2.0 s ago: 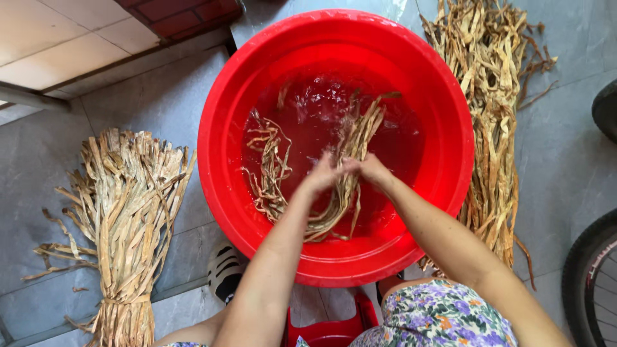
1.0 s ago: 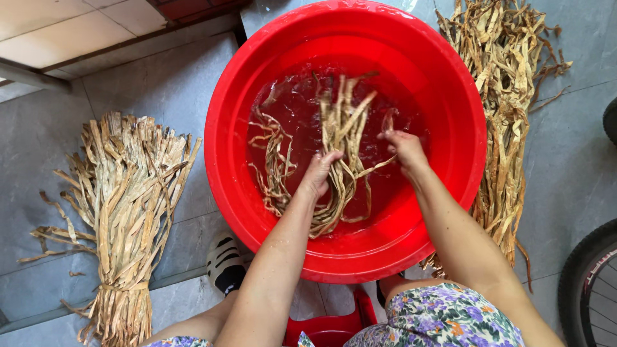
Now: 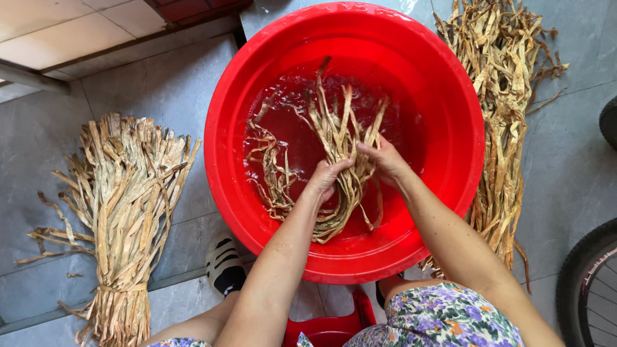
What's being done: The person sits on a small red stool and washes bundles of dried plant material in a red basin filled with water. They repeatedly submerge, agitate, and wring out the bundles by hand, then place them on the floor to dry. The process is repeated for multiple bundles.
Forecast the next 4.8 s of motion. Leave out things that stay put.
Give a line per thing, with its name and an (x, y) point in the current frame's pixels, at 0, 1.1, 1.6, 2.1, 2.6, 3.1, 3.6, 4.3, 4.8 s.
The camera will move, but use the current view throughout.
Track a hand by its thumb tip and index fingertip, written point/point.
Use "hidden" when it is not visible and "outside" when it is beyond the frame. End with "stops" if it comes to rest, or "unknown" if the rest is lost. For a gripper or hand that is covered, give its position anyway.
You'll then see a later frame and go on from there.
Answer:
small bunch of wet plant strips: (345, 173) (342, 174) (347, 177) (348, 173) (358, 173) (379, 182) (440, 165) (477, 211) (378, 155)
left hand: (351, 160)/(351, 157) (351, 149)/(347, 148) (355, 157)/(353, 152) (356, 160)/(355, 159) (365, 171)/(363, 169) (357, 182)/(347, 178) (406, 156)/(403, 97) (342, 43)/(379, 24) (261, 44)/(288, 26)
right hand: (363, 145)/(364, 135) (351, 157)/(350, 147) (375, 131)/(376, 126) (357, 150)/(355, 151) (360, 141)/(358, 144) (374, 153)/(377, 148) (435, 110)/(440, 71) (450, 185)/(467, 147) (346, 139)/(351, 100)

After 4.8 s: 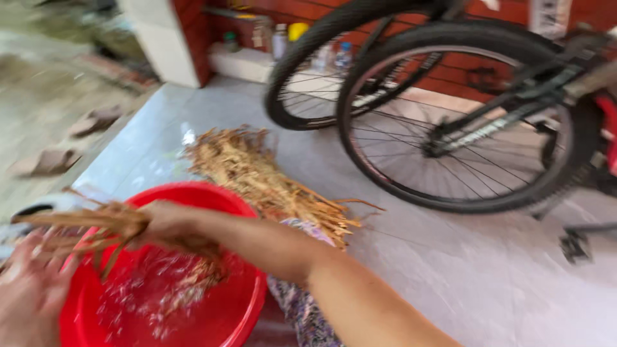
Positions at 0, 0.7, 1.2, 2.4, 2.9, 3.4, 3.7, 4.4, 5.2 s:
small bunch of wet plant strips: (169, 241) (186, 203) (199, 176) (152, 232) (137, 248) (121, 266) (106, 271) (116, 291) (90, 303)
left hand: (38, 242)/(56, 231) (252, 199)/(258, 199) (64, 189)/(76, 186) (86, 238)/(99, 232) (14, 261)/(46, 249) (107, 243)/(92, 225) (94, 240)/(93, 235) (135, 271)/(125, 255) (100, 273)/(97, 263)
right hand: (135, 247)/(126, 233) (151, 196)/(156, 188) (174, 165)/(173, 158) (121, 215)/(121, 207) (108, 248)/(102, 241) (109, 260)/(95, 255) (117, 266)/(103, 250) (88, 233)/(61, 231) (107, 198)/(103, 206)

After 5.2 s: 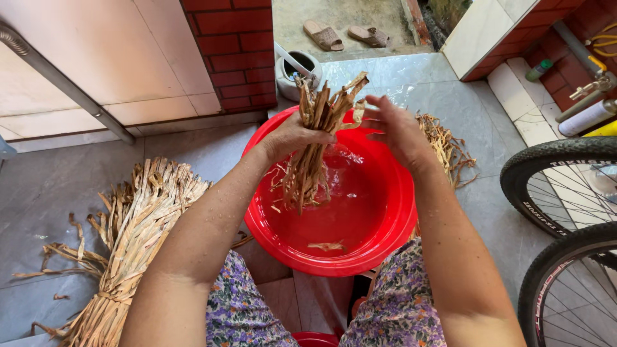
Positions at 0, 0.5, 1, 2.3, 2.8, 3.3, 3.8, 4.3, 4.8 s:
small bunch of wet plant strips: (310, 149) (341, 135) (381, 93) hidden hidden hidden (469, 194) (438, 206) hidden
left hand: (334, 139)/(334, 131) (357, 139)/(355, 122) (290, 114)/(294, 112) (311, 132)/(308, 115) (279, 160)/(281, 149) (281, 160)/(281, 157) (285, 158)/(285, 156) (281, 158)/(282, 156) (272, 151)/(276, 145)
right hand: (383, 98)/(365, 98) (347, 95)/(363, 75) (476, 53)/(488, 45) unknown

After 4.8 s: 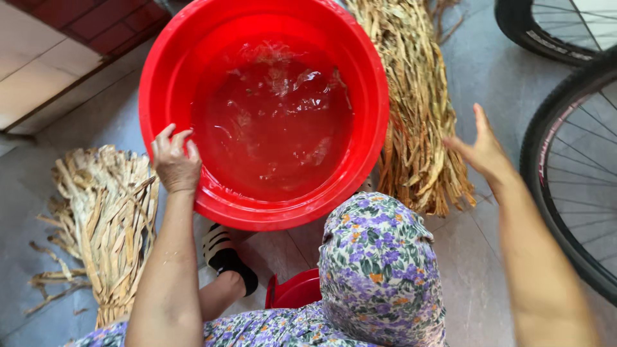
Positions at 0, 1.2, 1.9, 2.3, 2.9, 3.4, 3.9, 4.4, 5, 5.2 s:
single long plant strip used as a tie: hidden hidden hidden hidden hidden hidden (449, 182) (467, 175) (465, 169) (464, 160)
left hand: (189, 143)/(188, 134) (193, 180)/(151, 178) (179, 192)/(138, 192) (165, 174)/(129, 157) (247, 107)/(247, 92) (376, 179)/(386, 169) (367, 197)/(358, 184) (357, 148)/(353, 132) (346, 184)/(344, 184) (355, 195)/(352, 194)
right hand: (444, 143)/(480, 107) (423, 134)/(433, 121) (378, 147)/(375, 141) (388, 171)/(383, 167) (491, 235)/(482, 227) (497, 183)/(490, 177) (459, 186)/(463, 179) (477, 175)/(473, 171) (487, 184)/(483, 182) (495, 176)/(492, 173)

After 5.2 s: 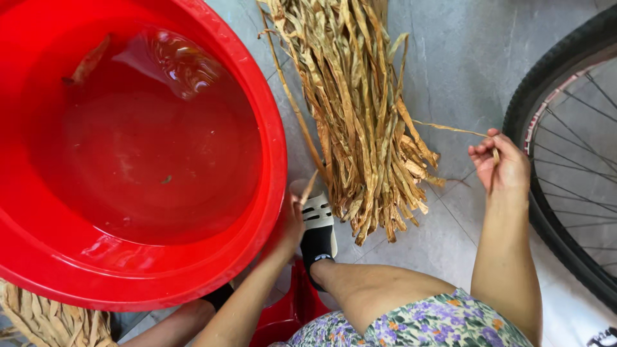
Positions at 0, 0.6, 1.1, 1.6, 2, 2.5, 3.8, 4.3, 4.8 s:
large bundle of golden-brown plant strips: (352, 101) (347, 102) (347, 90) (354, 84) (348, 80) (349, 73) (345, 75) stops
single long plant strip used as a tie: (448, 128) (362, 160) (363, 174) (384, 180) (383, 133) (388, 149) (389, 146) (387, 139) (383, 146)
left hand: (298, 199)/(294, 198) (358, 165)/(354, 154) (371, 172)/(333, 133) (375, 166)/(392, 148) (371, 156)/(366, 146) (378, 160)/(376, 157) (370, 150)/(372, 142) (378, 153)/(373, 146) (379, 154)/(376, 146)
right hand: (499, 138)/(495, 133) (360, 160)/(352, 151) (355, 158)/(348, 149) (375, 165)/(371, 158) (371, 160)/(397, 124) (361, 155)/(380, 131) (400, 151)/(392, 144) (392, 141)/(399, 126) (389, 154)/(384, 160)

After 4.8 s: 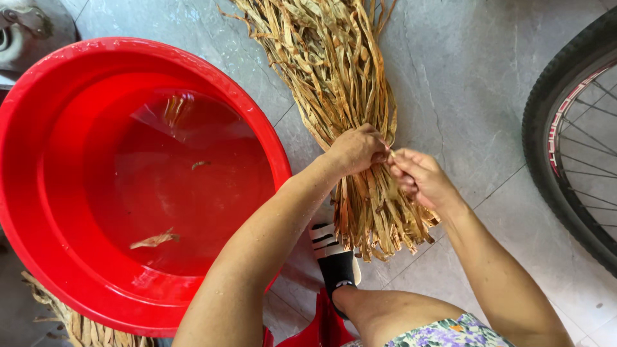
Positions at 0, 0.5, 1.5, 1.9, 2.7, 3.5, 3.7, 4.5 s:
large bundle of golden-brown plant strips: (342, 92) (340, 94) (338, 94) (338, 93) (341, 88) (321, 79) (321, 75) (295, 137)
single long plant strip used as a tie: (389, 154) (387, 157) (375, 145) (376, 135) (378, 135) (362, 142) (358, 144) (381, 151)
left hand: (387, 162)/(383, 155) (383, 164)/(380, 157) (380, 161)/(371, 147) (367, 146)/(370, 133) (367, 148)/(364, 142) (357, 174)/(360, 156) (346, 208)/(352, 191) outside
right hand: (396, 160)/(392, 167) (390, 171)/(389, 178) (377, 139)/(379, 143) (375, 134)/(375, 128) (373, 149)/(376, 142) (362, 155)/(377, 121) (352, 168)/(373, 120) (375, 137)/(378, 83)

